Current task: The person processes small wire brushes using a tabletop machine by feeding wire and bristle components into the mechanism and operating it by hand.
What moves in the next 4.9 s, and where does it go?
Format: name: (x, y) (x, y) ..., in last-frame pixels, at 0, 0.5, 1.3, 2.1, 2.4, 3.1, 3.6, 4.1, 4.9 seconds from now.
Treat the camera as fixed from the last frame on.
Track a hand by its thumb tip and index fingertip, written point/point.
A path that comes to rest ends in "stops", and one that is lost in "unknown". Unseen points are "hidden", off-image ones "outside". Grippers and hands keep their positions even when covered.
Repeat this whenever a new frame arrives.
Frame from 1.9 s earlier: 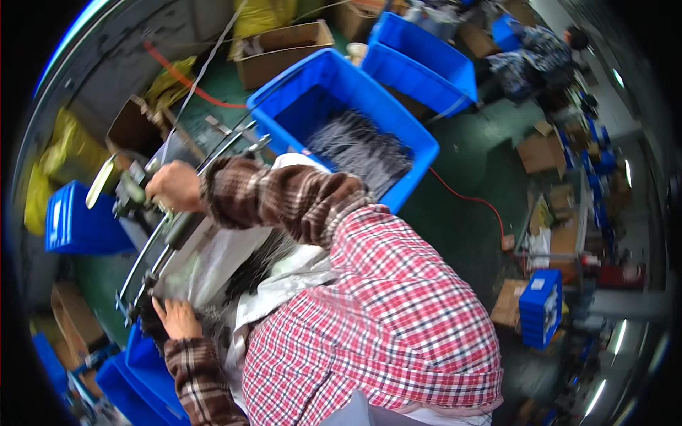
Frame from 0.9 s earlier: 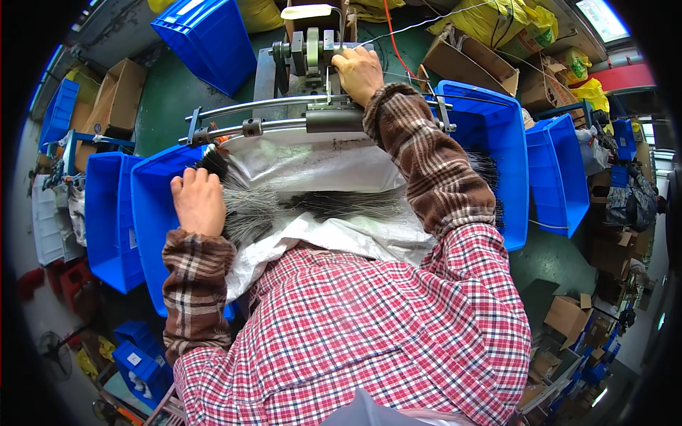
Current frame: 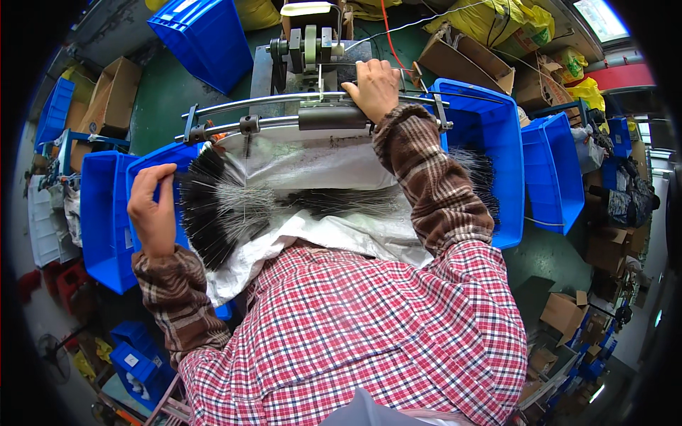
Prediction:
sliding machine carriage with dark cylinder: (331, 118) (318, 116) (335, 115) (335, 115) (335, 115) (299, 118) (337, 115) stops
small black wire brush: (188, 176) (204, 160) (322, 70) (325, 62) (324, 63) (308, 64) (350, 62) hidden hidden
small black wire brush: hidden hidden hidden hidden hidden (181, 179) (194, 167) (287, 128) (328, 63)
left hand: (166, 175)/(168, 168) (184, 160)/(176, 151) (255, 126)/(252, 108) (188, 178)/(179, 170) (179, 180)/(176, 175) (154, 181)/(144, 173) (161, 161)/(153, 150) (271, 120)/(267, 107) (192, 174)/(187, 169)
right hand: (343, 86)/(358, 72) (334, 83)/(348, 71) (335, 74)/(331, 73) (340, 63)/(333, 60) (338, 65)/(332, 60) (315, 83)/(329, 71) (365, 68)/(369, 63) (296, 145)/(288, 125) (344, 67)/(335, 62)

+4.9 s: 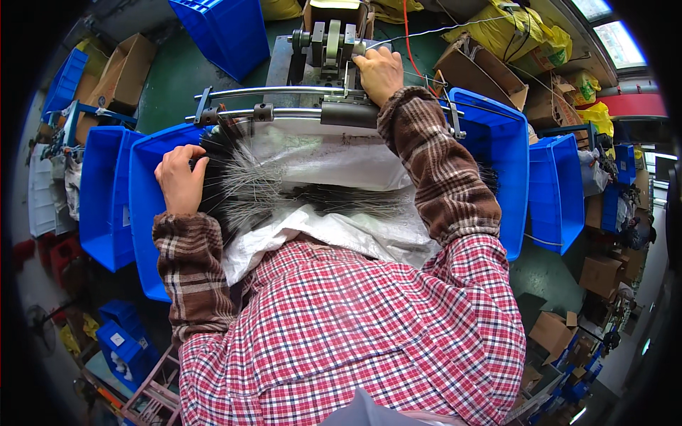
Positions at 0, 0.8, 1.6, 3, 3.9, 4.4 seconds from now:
sliding machine carriage with dark cylinder: (350, 114) (354, 115) (342, 114) (350, 114) (326, 114) (348, 114)
small black wire brush: hidden (167, 172) (266, 136) (345, 62) (338, 63) (388, 70)
small black wire brush: hidden hidden hidden hidden (195, 181) (141, 216)
left hand: (200, 158)/(196, 152) (139, 172)/(136, 158) (241, 125)/(243, 117) (199, 175)/(194, 167) (171, 186)/(168, 180) (109, 219)/(105, 208)
right hand: (363, 67)/(355, 62) (364, 77)/(375, 60) (362, 73)/(374, 69) (359, 66)/(351, 61) (346, 84)/(359, 67) (406, 80)/(406, 81)

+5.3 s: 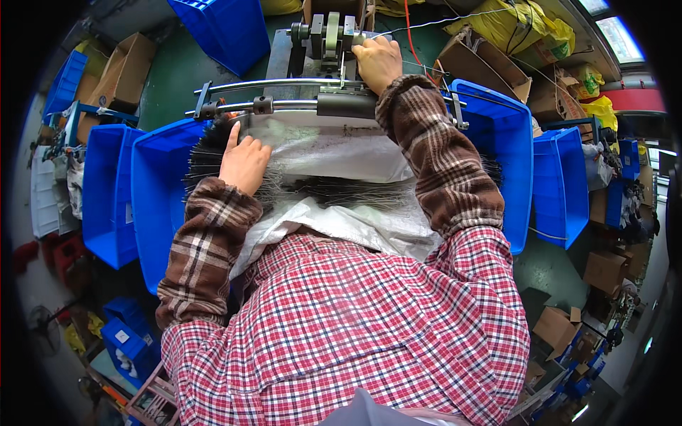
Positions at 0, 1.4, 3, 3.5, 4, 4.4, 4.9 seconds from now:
sliding machine carriage with dark cylinder: (346, 105) (305, 105) (349, 106) (352, 107) (324, 106) (350, 106) (350, 106)
small black wire brush: (346, 51) (320, 53) hidden hidden hidden hidden hidden
small black wire brush: hidden (171, 166) (347, 53) (364, 55) (338, 54) (398, 58) hidden
small black wire brush: hidden hidden hidden (213, 135) (230, 128) (263, 127) (346, 58)
left hand: (256, 158)/(263, 156) (146, 176)/(142, 172) (214, 142)/(211, 134) (195, 134)/(194, 127) (206, 121)/(202, 112) (241, 115)/(241, 107) (238, 129)/(234, 116)
right hand: (359, 59)/(355, 56) (327, 72)/(341, 62) (359, 58)/(352, 53) (364, 76)/(383, 63) (346, 72)/(359, 63) (407, 73)/(406, 71) (355, 69)/(349, 67)

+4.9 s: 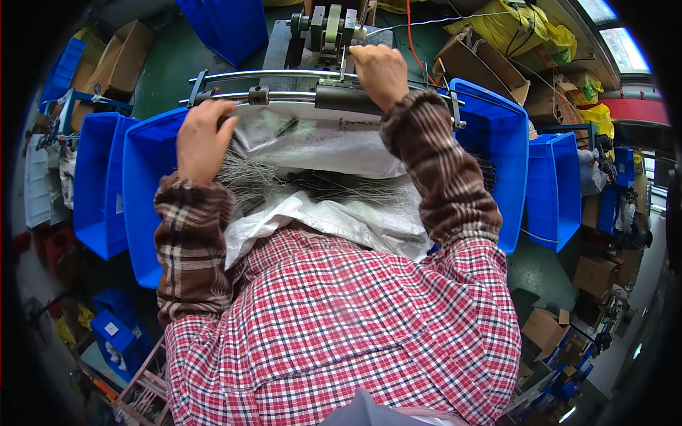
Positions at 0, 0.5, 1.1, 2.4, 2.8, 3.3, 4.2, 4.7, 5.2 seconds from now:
small black wire brush: hidden hidden hidden (179, 139) (208, 125) (225, 119) (345, 51) (348, 48) (364, 50)
left hand: (232, 119)/(229, 106) (199, 143)/(191, 135) (191, 136)/(188, 136) (149, 138)/(153, 123) (182, 121)/(185, 109) (200, 111)/(205, 102) (213, 123)/(201, 104) (201, 141)/(198, 126) (191, 134)/(192, 131)
right hand: (353, 63)/(347, 61) (360, 51)/(354, 49) (361, 51)/(353, 48) (357, 56)/(356, 43) (354, 70)/(372, 59) (360, 61)/(372, 56) (356, 56)/(352, 54) (361, 52)/(355, 49) (365, 67)/(381, 53)

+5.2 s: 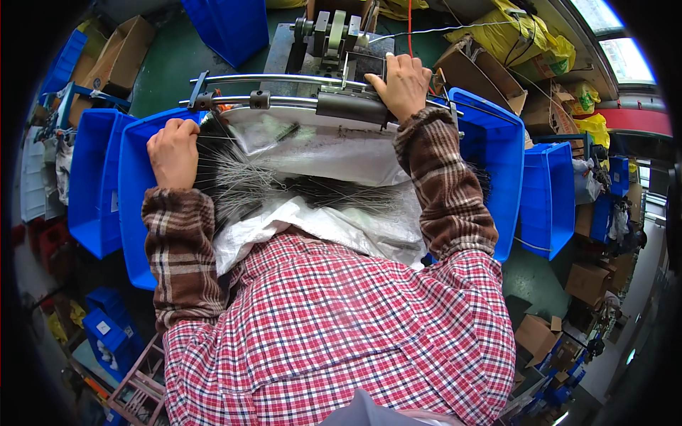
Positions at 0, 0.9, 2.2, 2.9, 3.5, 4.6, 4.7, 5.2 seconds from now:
sliding machine carriage with dark cylinder: (351, 108) (349, 107) (349, 107) (321, 103) (348, 107) (348, 107) (348, 107) (334, 105)
small black wire brush: (210, 135) (281, 128) (347, 54) (338, 53) (375, 57) hidden hidden hidden
small black wire brush: hidden hidden hidden (165, 145) (240, 117) (349, 55) stops
left hand: (191, 134)/(192, 131) (251, 122)/(256, 115) (185, 149)/(183, 143) (138, 143)/(134, 135) (214, 106)/(211, 96) (218, 118)/(207, 107) (216, 115)/(207, 105) (184, 120)/(185, 111)
right hand: (368, 74)/(384, 60) (389, 62)/(387, 61) (358, 56)/(351, 52) (341, 73)/(358, 63) (393, 64)/(393, 63) (361, 58)/(355, 54) (358, 61)/(356, 53) (353, 75)/(371, 65)

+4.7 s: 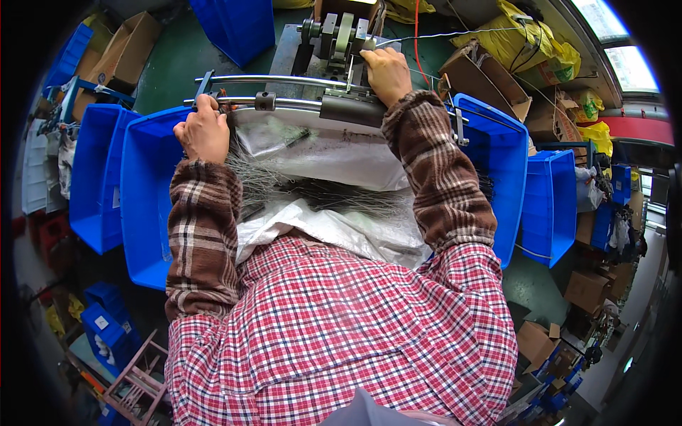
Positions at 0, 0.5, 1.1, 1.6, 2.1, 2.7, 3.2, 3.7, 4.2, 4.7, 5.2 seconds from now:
sliding machine carriage with dark cylinder: (352, 110) (339, 108) (360, 111) (360, 111) (360, 111) (356, 111) (314, 106) (350, 108) stops
small black wire brush: (356, 58) (357, 58) (380, 60) hidden hidden hidden hidden hidden hidden hidden hidden
small black wire brush: hidden (209, 128) (216, 132) (318, 100) (357, 57) (373, 61) (333, 54) (398, 69) hidden hidden hidden
small black wire brush: hidden hidden hidden hidden hidden (214, 150) (211, 143) (165, 153) (267, 110) (352, 56) (350, 57)
left hand: (221, 115)/(212, 105) (190, 120)/(190, 111) (187, 129)/(191, 123) (286, 105)/(290, 95) (213, 144)/(211, 129) (197, 147)/(196, 143) (188, 134)/(189, 129) (136, 140)/(138, 132) (238, 117)/(242, 105) (222, 154)/(226, 149) (205, 143)/(207, 144)
right hand: (363, 65)/(361, 57) (358, 79)/(377, 69) (394, 65)/(395, 63) (341, 101)/(334, 93) (371, 63)/(366, 59) (374, 83)/(391, 69) (340, 76)/(356, 66) (412, 84)/(411, 80) (296, 108)/(284, 94) (365, 61)/(361, 58) (361, 61)/(356, 56)

